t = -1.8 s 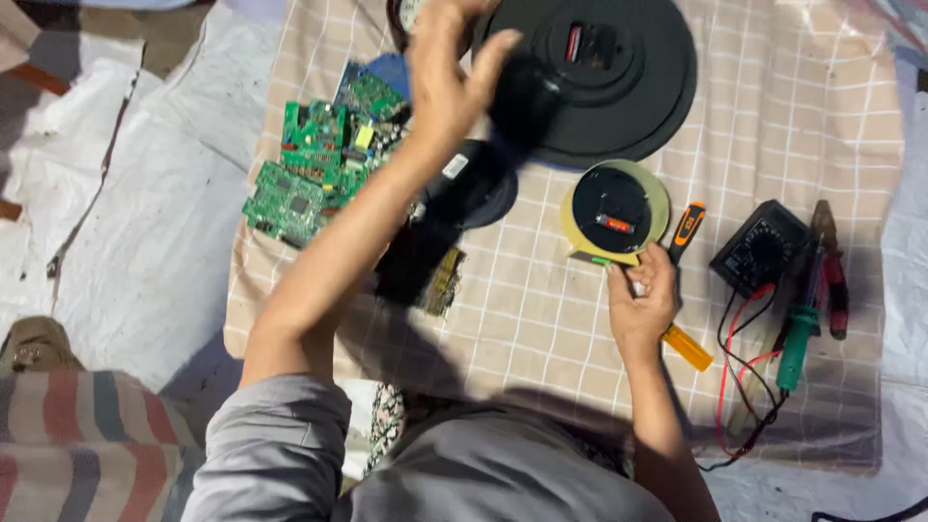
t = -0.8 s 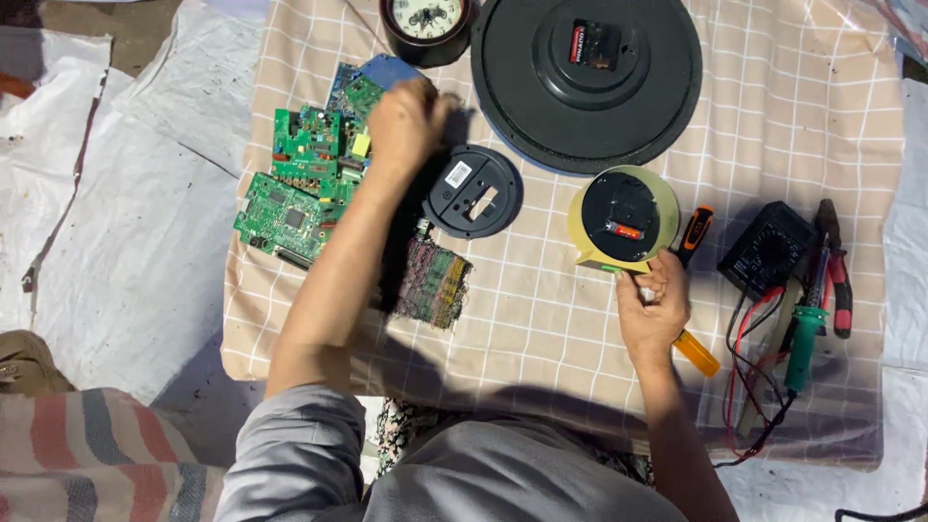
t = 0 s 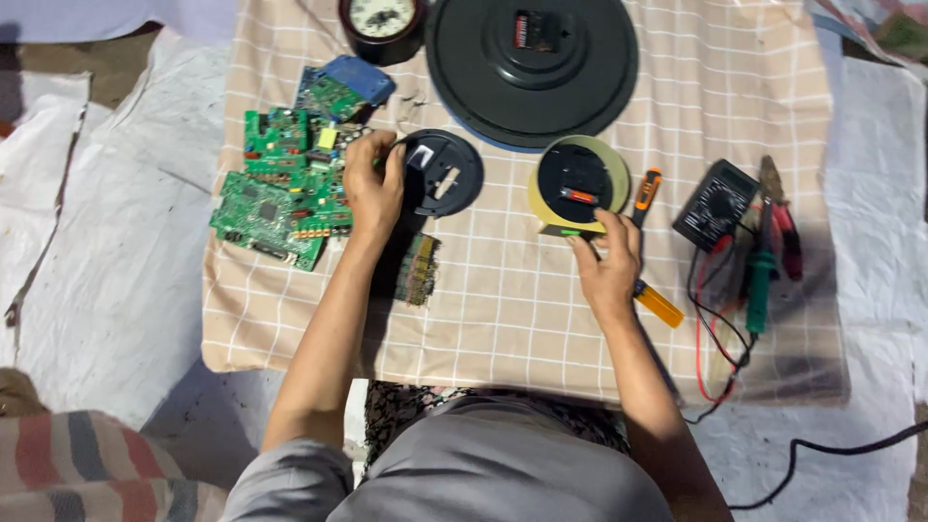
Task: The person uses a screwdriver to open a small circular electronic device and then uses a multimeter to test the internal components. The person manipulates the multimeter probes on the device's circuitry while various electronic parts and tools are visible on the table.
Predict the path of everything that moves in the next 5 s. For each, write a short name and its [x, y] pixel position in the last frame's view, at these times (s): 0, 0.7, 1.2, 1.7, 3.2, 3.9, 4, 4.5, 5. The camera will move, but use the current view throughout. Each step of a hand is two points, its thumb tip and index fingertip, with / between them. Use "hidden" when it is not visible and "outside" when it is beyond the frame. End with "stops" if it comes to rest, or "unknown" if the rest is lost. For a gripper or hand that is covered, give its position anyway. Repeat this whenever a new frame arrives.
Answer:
small yellow round clock: [579, 186] [581, 193] [557, 224] [556, 233] [555, 231] [552, 229] [554, 233] [556, 240] [555, 242]
left hand: [401, 148]/[394, 138] [428, 196]/[428, 191] [501, 215]/[498, 200] [523, 247]/[515, 227] [524, 253]/[514, 226] [525, 247]/[515, 226] [523, 251]/[515, 225] [515, 250]/[513, 214] [519, 249]/[519, 212]
right hand: [573, 236]/[600, 210] [574, 248]/[592, 233] [569, 276]/[583, 257] [576, 288]/[588, 253] [533, 245]/[565, 207] [546, 237]/[569, 210] [592, 227]/[609, 209] [580, 249]/[602, 217] [577, 252]/[601, 225]

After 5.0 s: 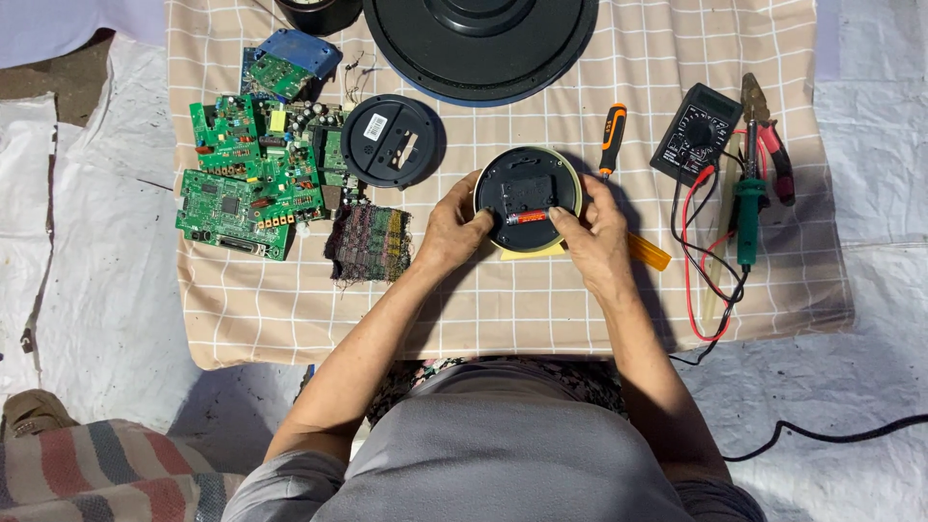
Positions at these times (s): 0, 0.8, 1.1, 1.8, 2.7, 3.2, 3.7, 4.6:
small yellow round clock: [528, 200] [531, 184] [533, 182] [527, 183] [517, 185] stops
orange and black screwdriver: [610, 144] [610, 144] [615, 140] [612, 57] [581, 109] [550, 119] [553, 115] [560, 119]
left hand: [491, 212]/[487, 173] [494, 164]/[495, 145] [492, 140]/[503, 130] [478, 133]/[490, 133] [483, 135]/[496, 132] [485, 140]/[495, 134] [492, 154]/[498, 140] [490, 154]/[498, 139]
right hand: [552, 207]/[574, 175] [588, 172]/[614, 149] [604, 171]/[628, 146] [569, 88]/[592, 80] [539, 123]/[558, 119] [515, 132]/[531, 124] stops

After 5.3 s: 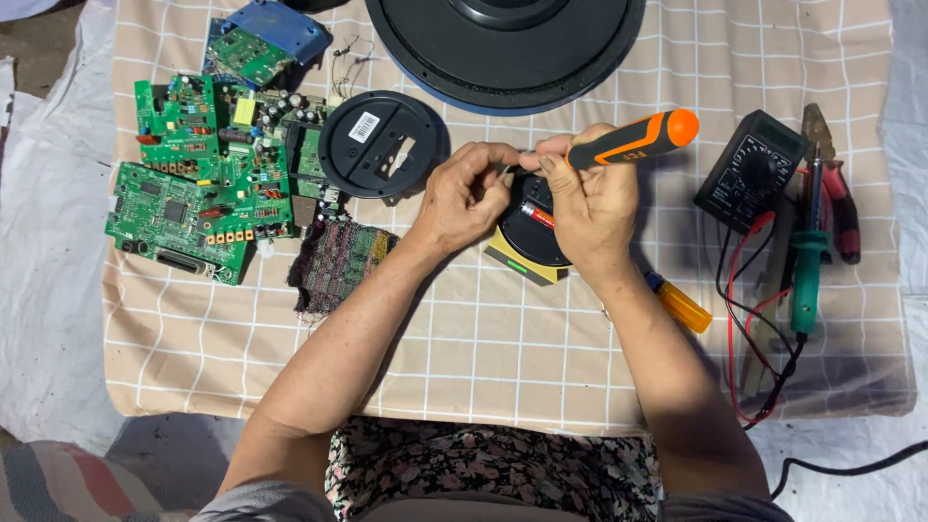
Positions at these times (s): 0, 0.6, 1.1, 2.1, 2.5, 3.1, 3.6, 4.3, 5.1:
small yellow round clock: [534, 218] [545, 215] [545, 212] [550, 211] [557, 211] stops
orange and black screwdriver: [626, 144] [650, 124] [605, 148] [613, 164] [663, 132] [666, 126] [684, 121] [716, 114] [754, 92]
left hand: [509, 177]/[522, 157] [512, 181]/[522, 158] [515, 180]/[523, 159] [522, 183]/[522, 180] [524, 186]/[527, 178] [531, 196]/[531, 173] [527, 191]/[530, 172] [526, 188]/[525, 156] [520, 179]/[522, 152]
right hand: [551, 153]/[574, 142] [560, 163]/[585, 147] [538, 193]/[550, 180] [558, 219]/[568, 212] [599, 190]/[626, 184] [607, 187]/[636, 179] [618, 178]/[643, 168] [651, 166]/[662, 158] [698, 145]/[714, 133]

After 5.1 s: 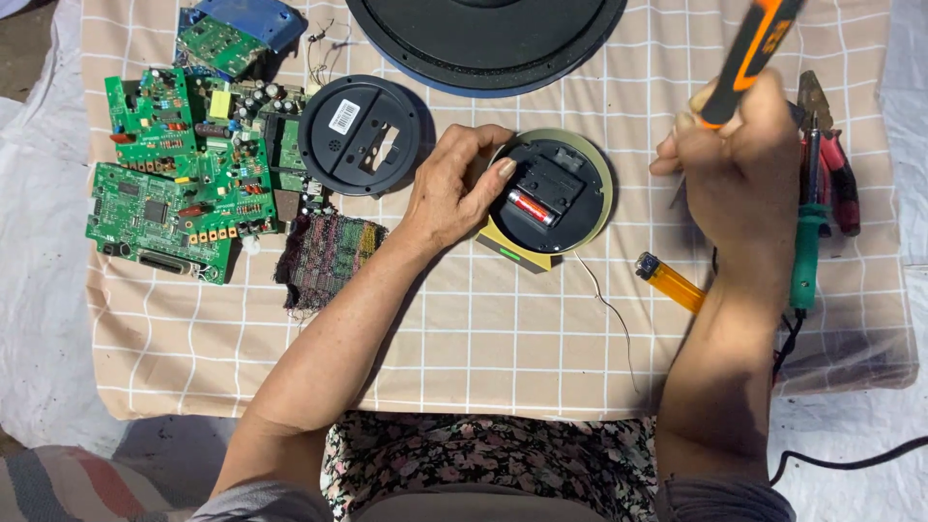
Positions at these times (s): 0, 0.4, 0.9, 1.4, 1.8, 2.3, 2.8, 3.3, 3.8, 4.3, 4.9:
small yellow round clock: [547, 194] [547, 195] [601, 164] [695, 72] [717, 16] stops
orange and black screwdriver: [745, 61] [594, 121] [662, 82] [806, 62] [772, 48] [770, 40] [702, 45] [639, 74] [538, 113] [555, 147] [558, 129]
round black cover with barcode sticker: [362, 135] [362, 135] [362, 135] [362, 135] [362, 135] [362, 135] [373, 137] [414, 140] [417, 113] [594, 36] outside
left hand: [507, 165]/[508, 137] [503, 152]/[505, 129] [489, 150]/[499, 134] [492, 151]/[499, 135] [494, 154]/[501, 140] [503, 166]/[506, 151] [331, 108]/[302, 78] [361, 109]/[346, 86] [365, 83]/[351, 61] outside outside
right hand: [688, 121]/[706, 107] [601, 173]/[604, 155] [652, 136]/[655, 129] [752, 94]/[778, 103] [718, 72]/[727, 82] [721, 77]/[730, 81] [667, 75]/[675, 83] [618, 114]/[637, 100] [540, 148]/[551, 120] [547, 153]/[554, 139] [551, 138]/[563, 98]

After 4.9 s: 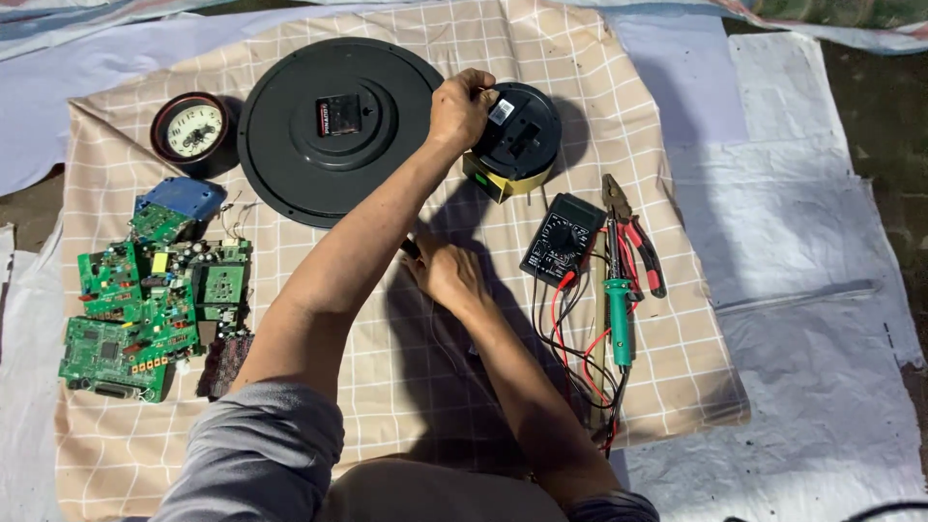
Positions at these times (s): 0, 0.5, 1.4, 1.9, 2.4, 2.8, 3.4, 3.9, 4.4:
orange and black screwdriver: [410, 248] [376, 220] [383, 221] [426, 243] [397, 245] [391, 240] [394, 244] [396, 244] [401, 238]
round black cover with barcode sticker: [515, 129] [523, 135] [529, 132] [550, 139] stops
large black wall clock: [345, 130] [345, 130] [345, 130] [345, 130] [345, 130] [345, 130] [345, 130] [345, 130] [371, 125]
left hand: [493, 92]/[494, 85] [486, 104]/[491, 97] [490, 99]/[496, 94] [396, 218]/[392, 208] [214, 169]/[142, 135] [225, 143]/[135, 110] [216, 141]/[126, 116] [277, 214]/[259, 202] [287, 171]/[273, 174]
right hand: [405, 256]/[411, 225] [419, 258]/[420, 253] [421, 265]/[431, 272] [434, 271]/[437, 262] [413, 259]/[418, 253] [412, 254]/[413, 247] [413, 259]/[417, 251] [416, 258]/[416, 253] [418, 254]/[426, 250]

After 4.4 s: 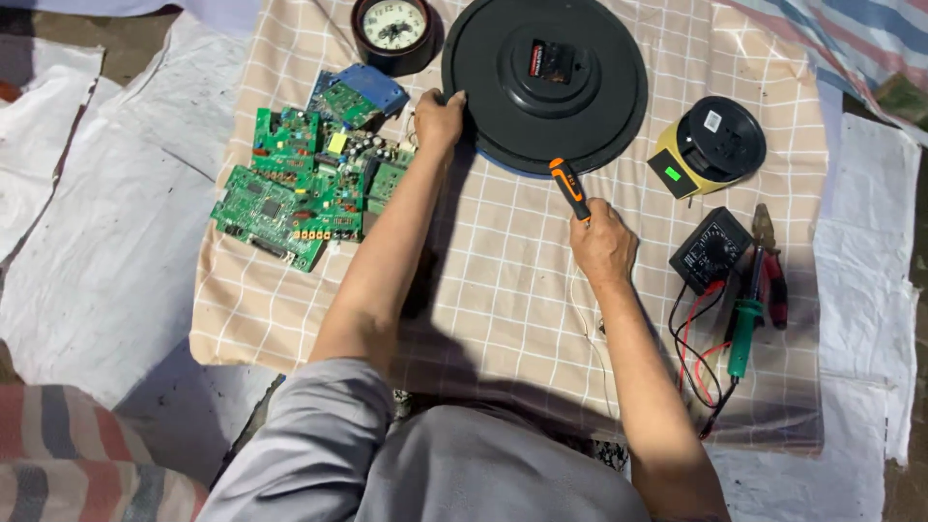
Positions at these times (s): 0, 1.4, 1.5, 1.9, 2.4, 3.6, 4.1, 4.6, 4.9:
orange and black screwdriver: [571, 193] [603, 330] [608, 329] [679, 313] [683, 316] [655, 314] stops
large black wall clock: [545, 77] [524, 174] [523, 180] [518, 210] [530, 242] [530, 254] [528, 268] stops
small multicolored woven cloth: [395, 271] [395, 271] [395, 271] [395, 271] [395, 271] [370, 268] [361, 286] stops
thin solder wire: [586, 334] [586, 334] [595, 330] [626, 317] [657, 304] hidden hidden [660, 367] [660, 367]
left hand: [462, 92]/[438, 91] [476, 247]/[454, 246] [477, 258]/[452, 258] [478, 299]/[459, 299] [504, 351]/[494, 353] [443, 234]/[428, 201] [439, 282]/[414, 245] [430, 292]/[410, 256] [426, 294]/[408, 260]
right hand: [581, 212]/[590, 212] [583, 348]/[596, 348] [595, 344]/[601, 349] [660, 327]/[670, 335] [658, 326]/[670, 342] [607, 329]/[621, 316] [625, 318]/[636, 303] unknown

